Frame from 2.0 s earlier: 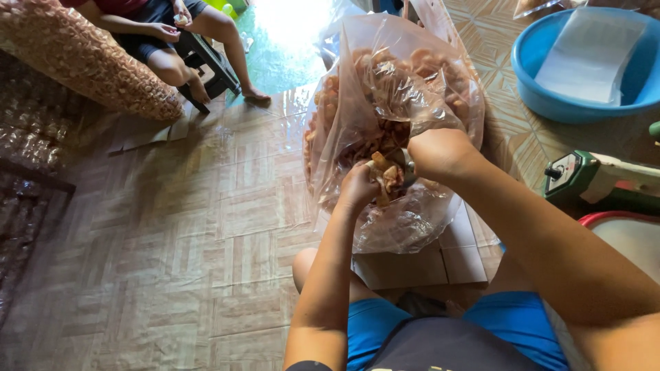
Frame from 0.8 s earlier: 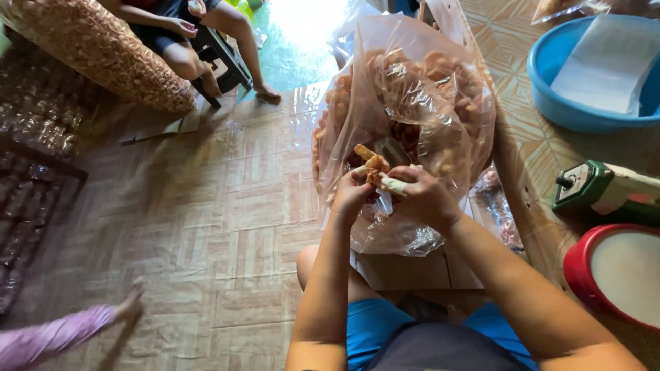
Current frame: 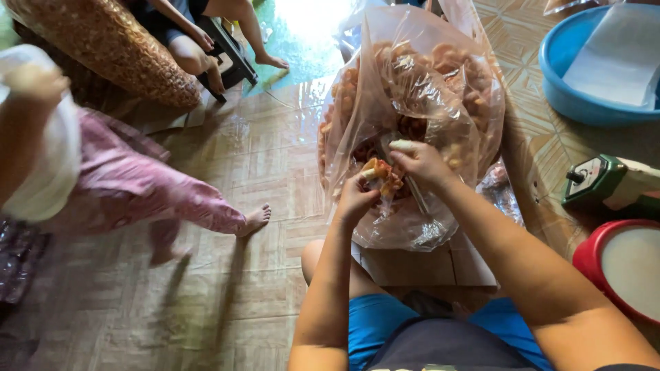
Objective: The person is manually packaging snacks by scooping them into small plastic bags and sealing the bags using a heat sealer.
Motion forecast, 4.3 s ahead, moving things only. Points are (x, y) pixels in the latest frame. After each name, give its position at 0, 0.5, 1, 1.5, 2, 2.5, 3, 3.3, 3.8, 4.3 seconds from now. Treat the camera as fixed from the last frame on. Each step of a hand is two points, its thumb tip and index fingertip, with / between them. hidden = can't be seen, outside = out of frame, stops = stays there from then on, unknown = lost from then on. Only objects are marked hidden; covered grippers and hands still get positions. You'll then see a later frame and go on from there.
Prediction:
small clear bag filled with snacks: (385, 183) (392, 188) (390, 182) (413, 190) (408, 183) (408, 189) (406, 215) (398, 215) (398, 213) (392, 204)
left hand: (379, 191)/(380, 177) (383, 198)/(384, 190) (391, 183)/(385, 160) (414, 207)/(417, 172) (386, 181)/(365, 166) (392, 204)/(383, 181) (389, 221)/(380, 194) (391, 228)/(381, 182) (391, 226)/(384, 188) (386, 219)/(376, 181)
right hand: (390, 157)/(388, 148) (373, 171)/(379, 164) (381, 150)/(388, 140) (413, 194)/(407, 185) (431, 179)/(440, 167) (440, 206)/(445, 186) (435, 223)/(435, 215) (427, 234)/(430, 215) (427, 229)/(433, 203) (426, 213)/(432, 185)

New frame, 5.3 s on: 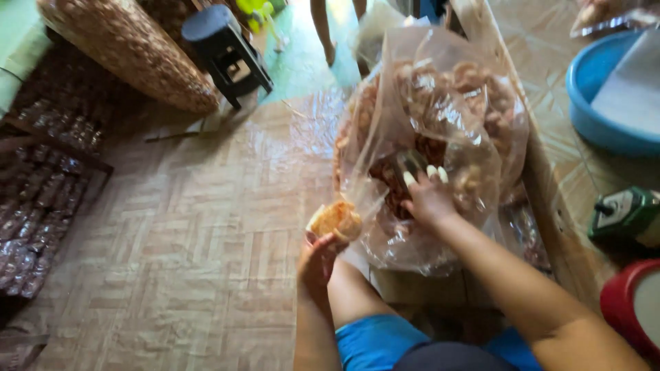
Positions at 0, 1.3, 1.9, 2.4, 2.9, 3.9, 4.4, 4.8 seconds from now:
small clear bag filled with snacks: (338, 220) (442, 220) (656, 274) (587, 275) (352, 256) (344, 247) (334, 252) (335, 254)
left hand: (334, 234)/(328, 218) (430, 236)/(418, 205) (603, 285)/(619, 241) (555, 280)/(570, 234) (334, 263)/(343, 239) (335, 261)/(336, 241) (322, 260)/(323, 246) (324, 262)/(324, 246)
right hand: (409, 204)/(410, 180) (502, 208)/(512, 167) outside outside (421, 208)/(417, 198) (389, 196)/(387, 192) (396, 181)/(398, 177) (393, 183)/(388, 173)

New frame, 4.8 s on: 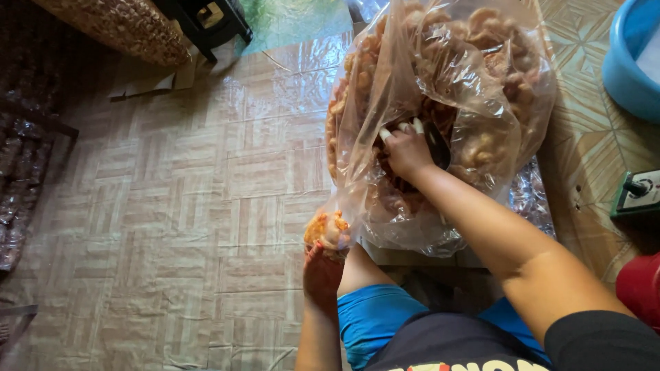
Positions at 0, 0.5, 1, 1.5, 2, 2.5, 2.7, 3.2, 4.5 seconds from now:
small clear bag filled with snacks: (329, 232) (337, 229) (381, 209) (605, 253) outside outside outside outside outside
orange snack piece: hidden hidden (466, 160) outside hidden hidden hidden hidden hidden
left hand: (317, 241)/(317, 223) (327, 239)/(323, 221) (371, 218)/(364, 203) (558, 260)/(560, 201) outside outside outside outside outside
right hand: (390, 152)/(385, 140) (379, 157)/(382, 158) (467, 163)/(494, 141) outside outside outside outside outside outside

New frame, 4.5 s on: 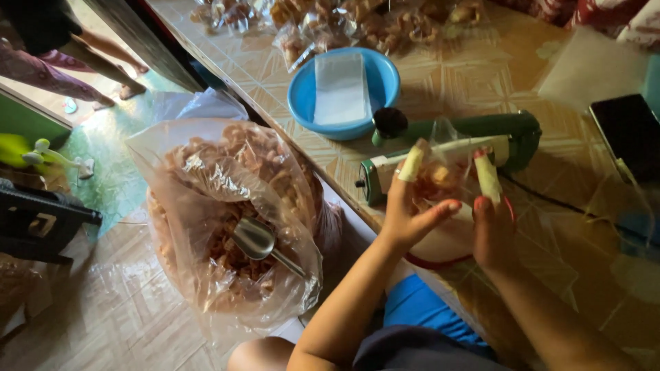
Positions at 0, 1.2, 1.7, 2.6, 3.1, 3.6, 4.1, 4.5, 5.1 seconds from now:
small clear bag filled with snacks: (441, 173) (446, 186) (442, 188) (374, 185) (443, 186) (442, 184) (432, 177) (425, 167) (428, 175)
green heat sealer: (454, 150) (454, 150) (454, 150) (454, 150) (454, 150) (447, 154) (441, 142) (439, 138) (443, 146)
left hand: (463, 210)/(422, 143) (446, 165)/(438, 142) (442, 181)/(442, 130) (336, 176)/(319, 158) (396, 161)/(393, 146) (393, 151)/(396, 137) (417, 98)/(404, 113) (410, 105)/(408, 106) (419, 120)/(411, 102)
right hand: (479, 201)/(477, 169) (439, 172)/(450, 142) (463, 174)/(464, 135) (372, 142)/(365, 134) (436, 140)/(426, 136) (432, 133)/(430, 135) (427, 132)/(431, 138) (428, 128)/(436, 138) (428, 130)/(438, 136)

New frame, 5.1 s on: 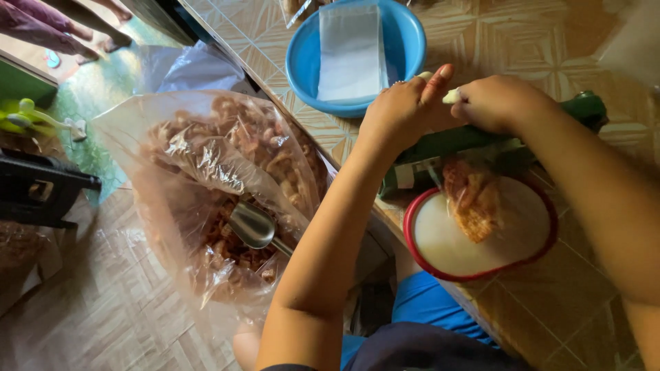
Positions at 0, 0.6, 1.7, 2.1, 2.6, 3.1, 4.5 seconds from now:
small clear bag filled with snacks: (472, 200) (479, 206) (487, 226) (487, 226) (450, 241) (199, 263) hidden
green heat sealer: (487, 147) (485, 145) (477, 130) stops
left hand: (452, 104)/(443, 80) (447, 70)/(427, 93) (427, 75)/(410, 58) (438, 222)/(426, 184) (459, 258)/(421, 193) (311, 231)/(312, 219) (344, 113)/(351, 94)
right hand: (460, 112)/(471, 118) (461, 111)/(459, 115) (467, 101)/(455, 93) (557, 107)/(590, 120) (459, 256)/(483, 202) (455, 278)/(470, 238) (487, 294)/(488, 260)

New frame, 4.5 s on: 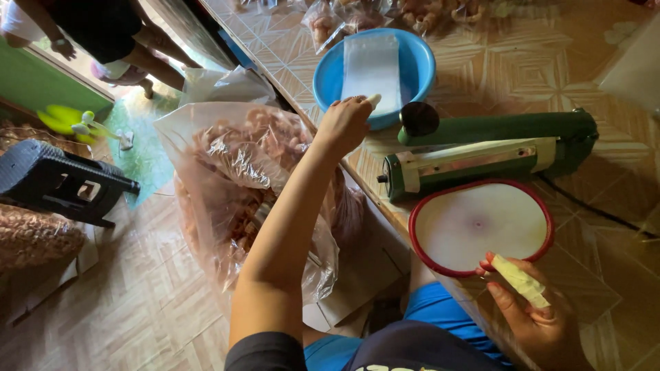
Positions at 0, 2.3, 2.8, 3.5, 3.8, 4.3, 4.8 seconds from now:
metal scoop: (277, 226) (277, 226) (277, 226) (285, 223) (278, 236) (285, 225) (275, 203)
small empty clear plastic bag: (371, 74) hidden (209, 276) outside (308, 305) (276, 311) (266, 332)
left hand: (364, 122)/(372, 105) (347, 135)/(354, 149) (186, 291)/(177, 277) outside/(140, 366) (291, 297)/(297, 296) (270, 288)/(278, 277) (247, 340)/(240, 324)
right hand: (491, 294)/(493, 261) (504, 305)/(500, 273) (303, 261)/(293, 243) (313, 221)/(308, 213) (309, 237)/(309, 229) (316, 225)/(319, 218) (301, 211)/(302, 200)

